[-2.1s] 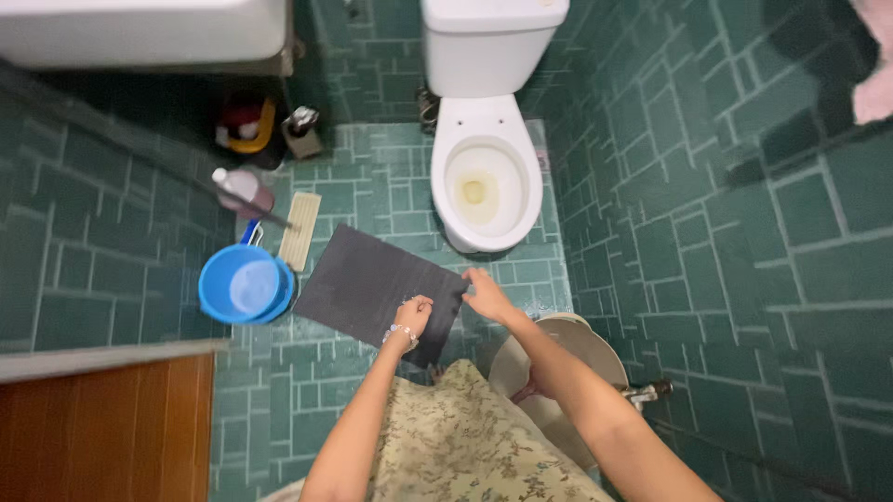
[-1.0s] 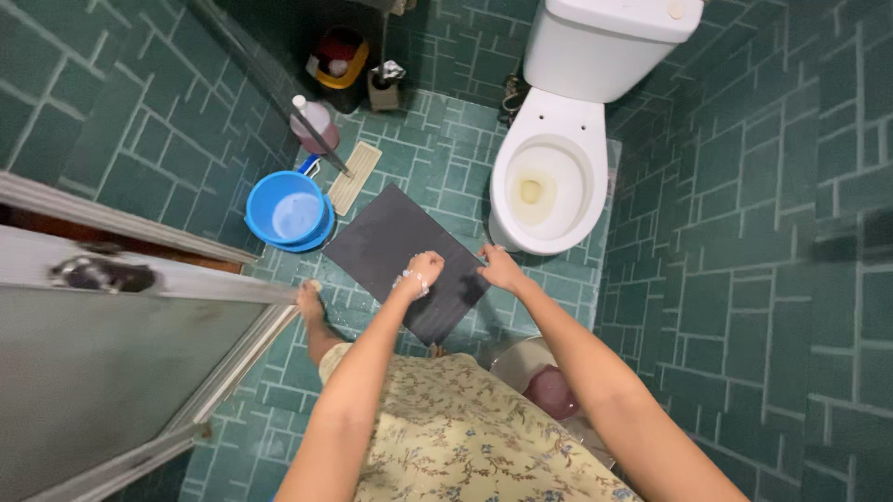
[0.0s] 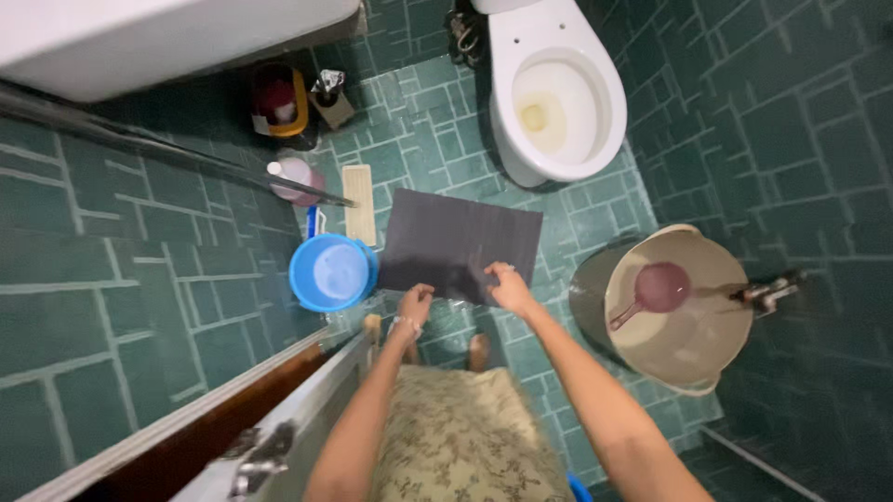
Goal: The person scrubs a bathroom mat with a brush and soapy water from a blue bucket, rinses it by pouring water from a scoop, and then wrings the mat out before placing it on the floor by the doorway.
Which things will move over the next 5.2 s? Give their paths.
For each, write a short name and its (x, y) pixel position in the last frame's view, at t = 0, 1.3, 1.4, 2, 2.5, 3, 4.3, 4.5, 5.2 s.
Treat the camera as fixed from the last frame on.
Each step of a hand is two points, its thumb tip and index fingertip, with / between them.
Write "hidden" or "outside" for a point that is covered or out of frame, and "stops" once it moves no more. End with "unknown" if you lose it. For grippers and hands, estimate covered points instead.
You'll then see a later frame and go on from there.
dark gray bath mat: (459, 248) (447, 272) (452, 268) (494, 224) stops
white and blue scrub brush: (315, 220) (315, 220) (315, 220) (315, 220) (315, 220) (327, 225) (575, 235) (601, 243) (599, 228)
blue plastic bucket: (333, 272) (333, 272) (333, 272) (332, 268) (335, 262) (339, 256) (403, 228) stops
translucent pink water scoop: (659, 289) (659, 289) (659, 289) (659, 289) (659, 289) (659, 289) (659, 289) (659, 289) (658, 262)
left hand: (432, 292)/(434, 287) (404, 311)/(384, 298) (389, 302)/(366, 295) (357, 291)/(347, 283) (362, 285)/(353, 275) (362, 282)/(353, 272) (550, 210)/(547, 204) (562, 218)/(561, 214) (554, 217)/(554, 219)
right hand: (487, 286)/(486, 268) (454, 287)/(446, 267) (436, 277)/(426, 259) (353, 226)/(342, 220) (338, 225)/(328, 216) (340, 224)/(333, 218) (562, 215)/(560, 211) (589, 226)/(594, 211) (655, 281)/(657, 293)

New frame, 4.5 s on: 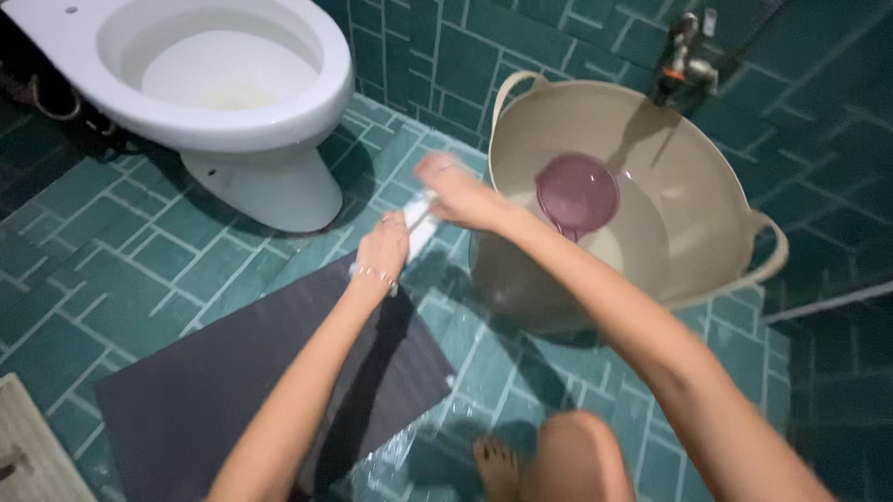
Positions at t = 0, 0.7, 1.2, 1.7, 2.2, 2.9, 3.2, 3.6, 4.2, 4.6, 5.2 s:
white and blue scrub brush: (419, 223) (407, 228) (418, 177) (415, 186) (424, 186) (378, 230) (351, 264) (327, 275) (364, 303) (356, 314) (350, 312)
blue plastic bucket: outside outside outside outside outside outside outside outside outside outside (179, 393)
translucent pink water scoop: (576, 195) (589, 178) (553, 65) (542, 43) (544, 32) (531, 177) (583, 165) hidden hidden hidden hidden
left hand: (399, 231)/(393, 227) (406, 236)/(406, 240) (409, 175)/(410, 180) (407, 182)/(408, 188) (415, 183)/(418, 187) (360, 242)/(366, 240) (323, 252)/(330, 245) (91, 387)/(50, 370) outside outside (172, 374)/(149, 384)
right hand: (435, 209)/(419, 179) (609, 206)/(628, 221) (601, 96)/(601, 106) (576, 78)/(577, 80) (565, 85)/(564, 65) (526, 183)/(533, 144) (353, 251)/(334, 226) (342, 278)/(346, 273) (366, 305)/(372, 299) (364, 319)/(368, 308) (357, 318)/(365, 309)

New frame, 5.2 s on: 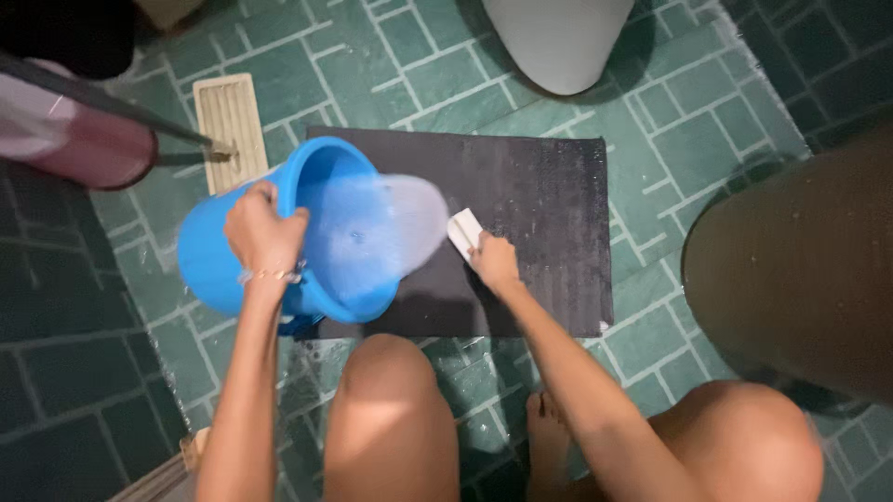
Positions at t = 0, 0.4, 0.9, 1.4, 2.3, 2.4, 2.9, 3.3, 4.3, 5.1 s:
white and blue scrub brush: (467, 234) (459, 225) (381, 267) (468, 240) (427, 223) (428, 224) (445, 241) (422, 239) (416, 242) (409, 211)
blue plastic bucket: (300, 237) (245, 241) (179, 285) (149, 300) (197, 268) (203, 268) (263, 272) (284, 252) (133, 311) (87, 342)
left hand: (299, 208)/(276, 205) (154, 263)/(143, 257) (94, 354)/(85, 342) (85, 378)/(61, 367) (208, 211)/(151, 193) (196, 208)/(145, 198) (236, 269)/(202, 229) (292, 237)/(266, 194) (130, 405)/(72, 404) (172, 251)/(177, 271)
right hand: (470, 246)/(482, 242) (461, 231)/(467, 228) (381, 275)/(385, 274) (477, 242)/(480, 220) (431, 229)/(428, 204) (431, 229)/(429, 203) (419, 246)/(408, 225) (419, 243)/(417, 224) (428, 264)/(411, 217) (416, 187)/(375, 168)

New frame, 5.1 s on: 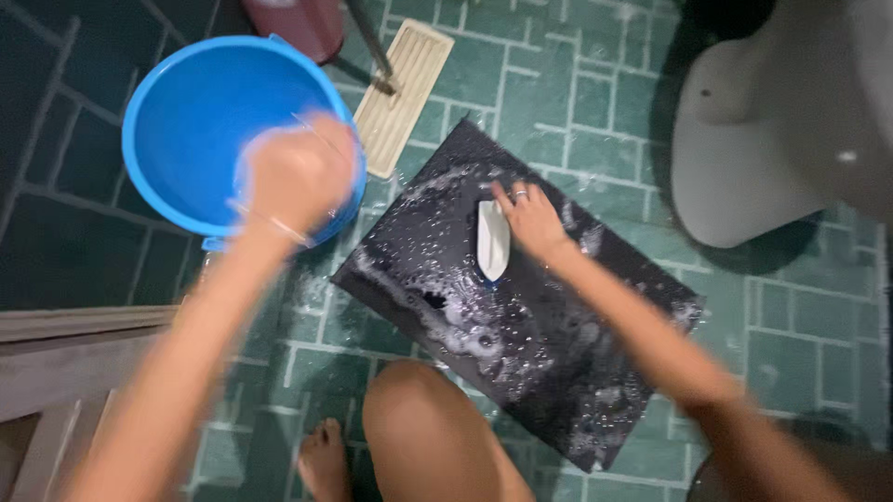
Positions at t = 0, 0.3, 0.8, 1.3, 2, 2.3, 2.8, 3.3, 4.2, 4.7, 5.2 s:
white and blue scrub brush: (493, 240) (501, 244) (475, 205) (437, 219) (453, 193) (455, 170) (436, 184) (484, 149) (510, 130) (487, 181) (418, 207)
left hand: (339, 134)/(326, 150) (415, 295)/(411, 269) (417, 281)/(393, 248) (426, 280)/(396, 251) (428, 290)/(398, 255) (435, 293)/(399, 258) (436, 297)/(402, 266) (436, 289)/(408, 260) (430, 296)/(403, 268) (437, 301)/(411, 273) (370, 429)/(358, 414)
right hand: (511, 226)/(494, 189) (513, 248)/(499, 233) (474, 226)/(474, 185) (443, 248)/(425, 214) (471, 213)/(465, 189) (461, 197)/(475, 186) (440, 205)/(452, 188) (472, 176)/(489, 152) (504, 159)/(516, 134) (489, 208)/(479, 164) (431, 237)/(446, 220)

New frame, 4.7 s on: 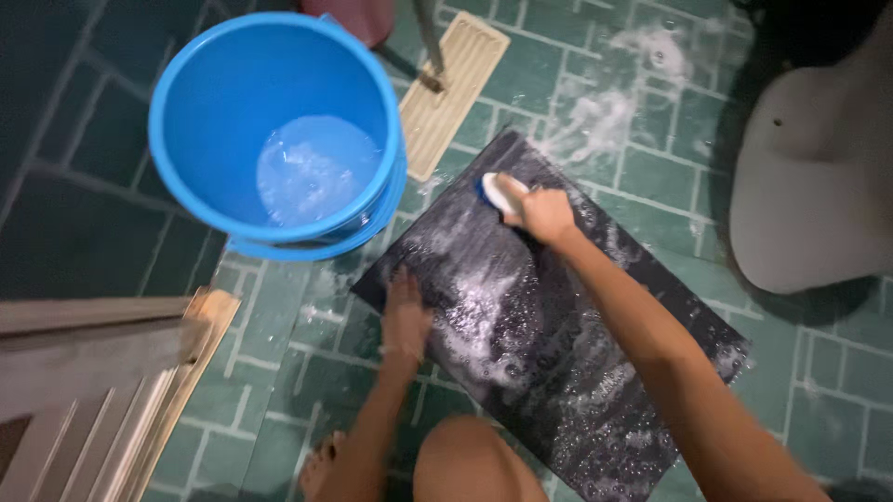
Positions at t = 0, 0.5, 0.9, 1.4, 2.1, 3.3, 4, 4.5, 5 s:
white and blue scrub brush: (505, 195) (427, 210) (390, 207) (343, 306) (636, 260) (642, 294) (658, 424) (499, 231) (449, 131)
left hand: (431, 310)/(409, 277) (339, 433)/(328, 415) (328, 444)/(320, 423) (328, 420)/(323, 408) (429, 236)/(430, 203) (419, 252)/(421, 211) (385, 211)/(402, 193) (392, 226)/(414, 190) (397, 211)/(410, 205)
right hand: (502, 224)/(499, 177) (437, 243)/(455, 229) (390, 231)/(417, 215) (356, 327)/(331, 304) (630, 261)/(639, 255) (630, 297)/(629, 298) (645, 415)/(670, 414) (479, 247)/(491, 243) (429, 152)/(445, 148)

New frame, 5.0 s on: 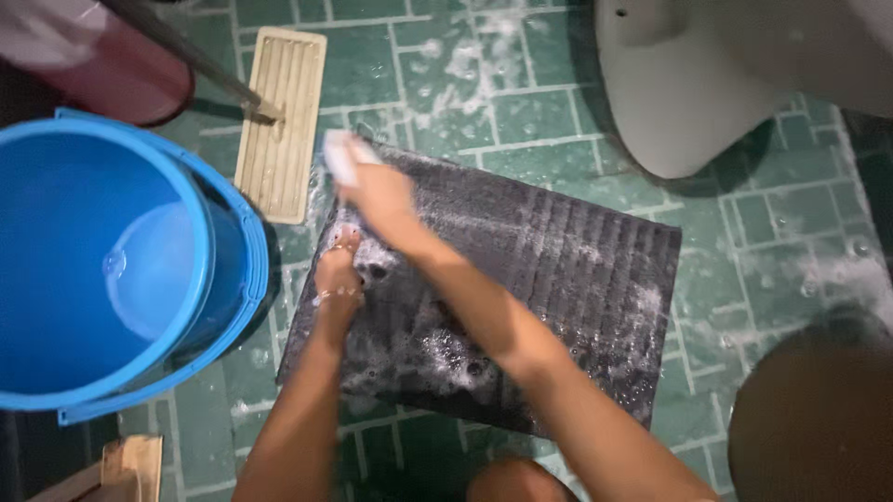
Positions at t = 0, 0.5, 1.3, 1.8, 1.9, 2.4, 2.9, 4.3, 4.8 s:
white and blue scrub brush: (343, 159) (371, 220) (623, 222) (431, 219) (602, 266) (505, 319) (391, 368) (390, 378) (621, 413)
left hand: (347, 256)/(355, 243) (349, 266)/(353, 250) (332, 245)/(335, 251) (338, 255)/(331, 235) (346, 269)/(337, 245) (376, 292)/(364, 266) (348, 296)/(367, 258) (325, 312)/(353, 256) (322, 316)/(347, 257)
right hand: (337, 191)/(351, 177) (383, 258)/(363, 225) (605, 224)/(652, 195) (436, 255)/(447, 231) (579, 276)/(593, 255) (506, 344)/(521, 316) (432, 379)/(426, 354) (406, 410)/(398, 375) (604, 419)/(631, 386)

